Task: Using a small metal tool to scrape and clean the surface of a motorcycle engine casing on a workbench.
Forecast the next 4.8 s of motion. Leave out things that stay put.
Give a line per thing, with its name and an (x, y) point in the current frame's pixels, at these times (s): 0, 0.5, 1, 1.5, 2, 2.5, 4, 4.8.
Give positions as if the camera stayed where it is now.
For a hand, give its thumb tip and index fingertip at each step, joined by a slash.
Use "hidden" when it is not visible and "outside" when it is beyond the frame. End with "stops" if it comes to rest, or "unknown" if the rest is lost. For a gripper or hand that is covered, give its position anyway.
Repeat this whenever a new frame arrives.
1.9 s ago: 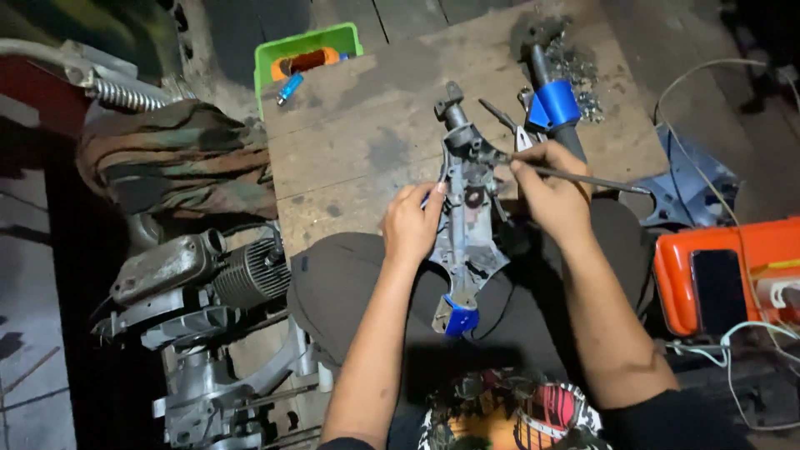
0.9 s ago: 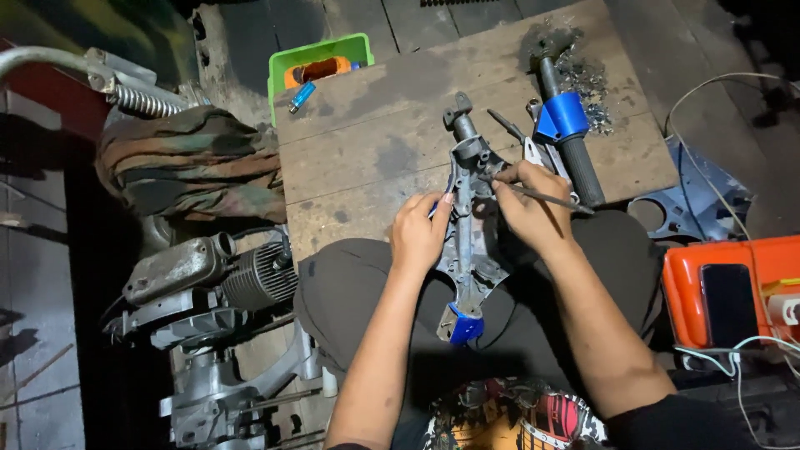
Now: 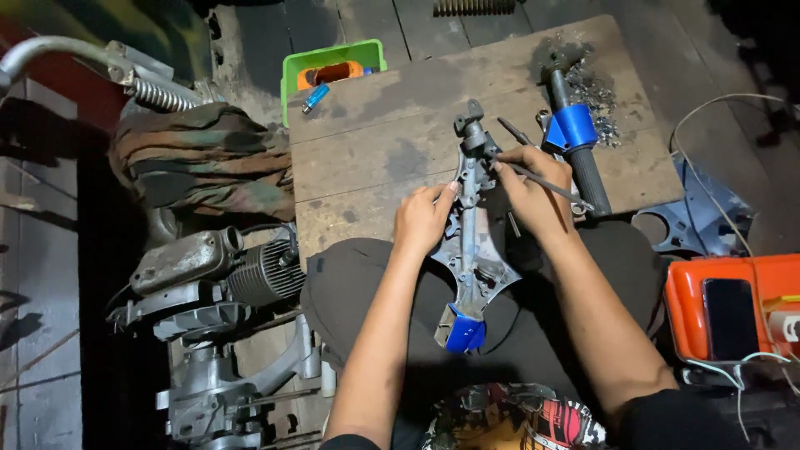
grey metal casing with blue end: (474, 235) (476, 232) (476, 226) (476, 225) (476, 223) (479, 226) (478, 225) (482, 214)
thin metal scraping tool: (540, 181) (528, 158) (519, 119) (509, 118) (512, 122) (516, 127) (510, 123) hidden
left hand: (452, 187)/(449, 194) (445, 171)/(441, 182) (445, 165)/(443, 179) (446, 163)/(443, 175) (447, 163)/(443, 175) (448, 164)/(444, 177) (448, 164)/(442, 177) (441, 168)/(437, 183)
right hand: (503, 164)/(498, 157) (493, 149)/(490, 143) (491, 131)/(487, 130) (489, 131)/(484, 131) (487, 140)/(485, 135) (490, 141)/(488, 139) (491, 138)/(482, 134) outside/(392, 448)

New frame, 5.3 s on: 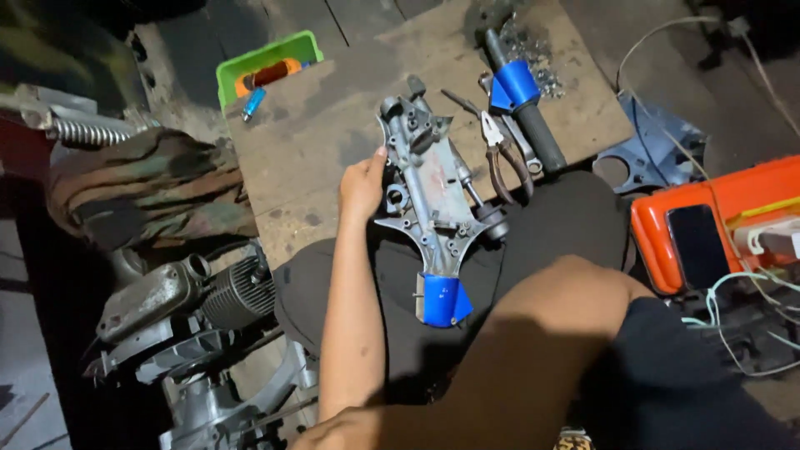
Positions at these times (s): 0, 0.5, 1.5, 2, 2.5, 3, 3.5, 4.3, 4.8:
thin metal scraping tool: hidden hidden (427, 119) (428, 127) (435, 158) (432, 162) (437, 133) (415, 103) (415, 93)
left hand: (382, 151)/(382, 168) (376, 153)/(378, 168) (382, 157)/(384, 171) (381, 159)/(381, 173) (382, 157)/(383, 172) (380, 162)/(383, 172) (380, 164)/(384, 175) (383, 168)/(384, 176) (387, 170)/(384, 173)

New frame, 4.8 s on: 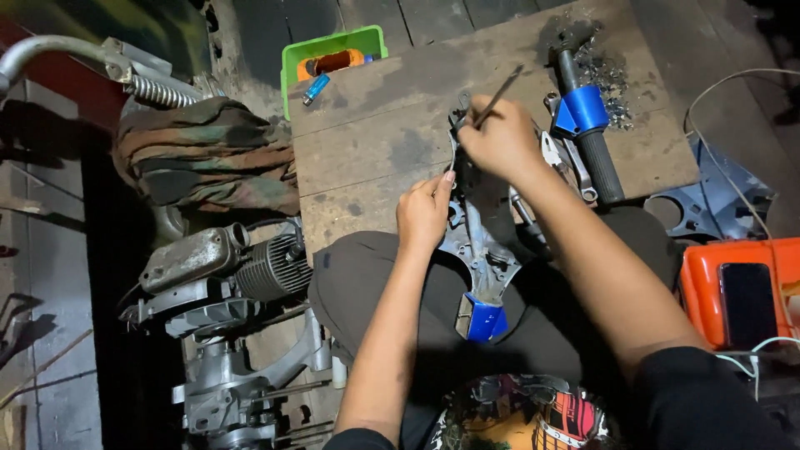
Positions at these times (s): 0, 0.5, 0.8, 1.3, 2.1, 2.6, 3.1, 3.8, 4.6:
thin metal scraping tool: (494, 101) (537, 108) (497, 124) (497, 115) (500, 111) (503, 120) (505, 120) (495, 138) (480, 157)
left hand: (450, 176)/(444, 177) (438, 171)/(437, 179) (441, 173)/(439, 181) (437, 172)/(438, 182) (438, 172)/(437, 180) (438, 174)/(438, 183) (438, 172)/(436, 183) stops
right hand: (472, 131)/(473, 129) (473, 131)/(474, 132) (470, 140)/(466, 141) (467, 138)/(464, 138) (469, 134)/(468, 134) (468, 137)/(465, 136) (469, 140)/(466, 139) (461, 141)/(464, 139) (451, 146)/(450, 144)

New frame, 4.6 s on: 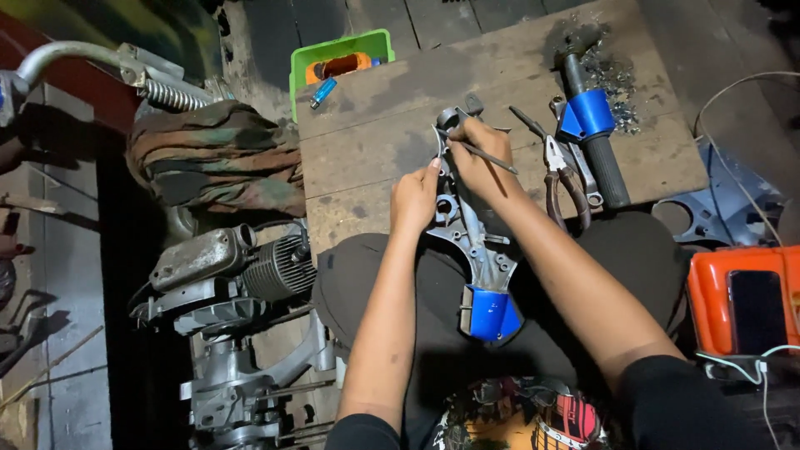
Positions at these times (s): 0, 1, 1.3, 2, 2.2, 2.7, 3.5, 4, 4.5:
thin metal scraping tool: (481, 154) (481, 152) (489, 151) (474, 178) (484, 179) (476, 179) (486, 137) (549, 137) (501, 132)
right hand: (453, 143)/(452, 141) (453, 139)/(452, 136) (457, 136)/(454, 136) (450, 157)/(450, 149) (453, 163)/(454, 152) (453, 153)/(458, 160) (462, 129)/(460, 127) (505, 124)/(509, 122) (480, 124)/(481, 123)

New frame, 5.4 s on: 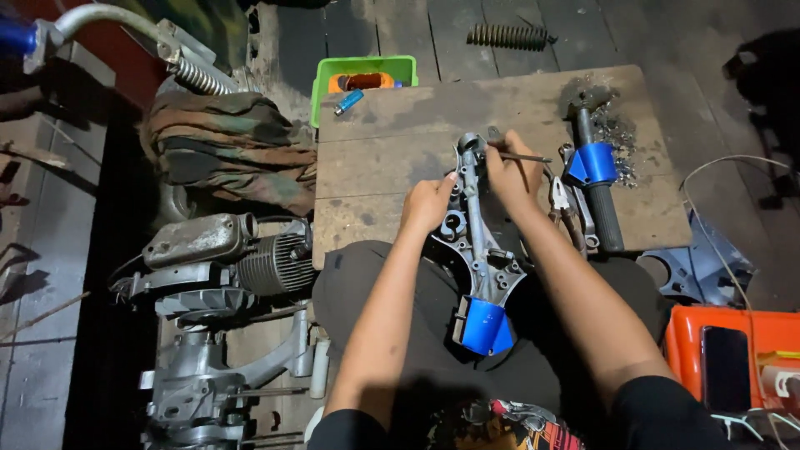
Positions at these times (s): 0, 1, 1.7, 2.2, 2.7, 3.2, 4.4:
thin metal scraping tool: (515, 156) (543, 211) (487, 179) (452, 114) (481, 141) (483, 121) (499, 137)
left hand: (453, 177)/(447, 191) (455, 182)/(451, 197) (446, 190)/(447, 210) (448, 191)/(446, 201) stops
right hand: (488, 147)/(492, 150) (490, 189)/(496, 187) (471, 185)/(474, 177) (459, 165)/(472, 161) (464, 175)/(469, 174) (465, 158)/(477, 162) (471, 170)/(478, 175)

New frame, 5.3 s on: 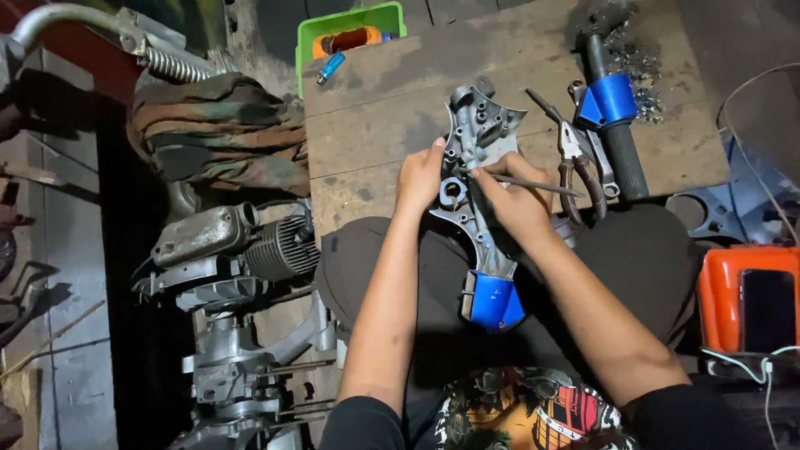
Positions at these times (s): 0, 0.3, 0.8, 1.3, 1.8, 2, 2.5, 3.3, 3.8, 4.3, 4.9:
thin metal scraping tool: (522, 183) (507, 180) (502, 183) (505, 188) (512, 186) (510, 202) (507, 254) (499, 208) (511, 204) (526, 217) (504, 179)
left hand: (440, 142)/(446, 162) (437, 142)/(444, 160) (429, 144)/(443, 162) (437, 144)/(444, 164) (428, 141)/(445, 157) (427, 150)/(448, 159) (432, 157)/(442, 165) (444, 158)/(448, 173) (437, 157)/(447, 168) (438, 163)/(452, 175) (436, 156)/(449, 168)
right hand: (478, 174)/(485, 173) (469, 170)/(475, 170) (472, 170)/(478, 175) (471, 173)/(479, 174) (473, 174)/(479, 174) (474, 185)/(476, 183) (482, 221)/(471, 215) (479, 198)/(484, 202) (484, 193)/(489, 199) (495, 206)/(496, 204) (477, 188)/(492, 183)

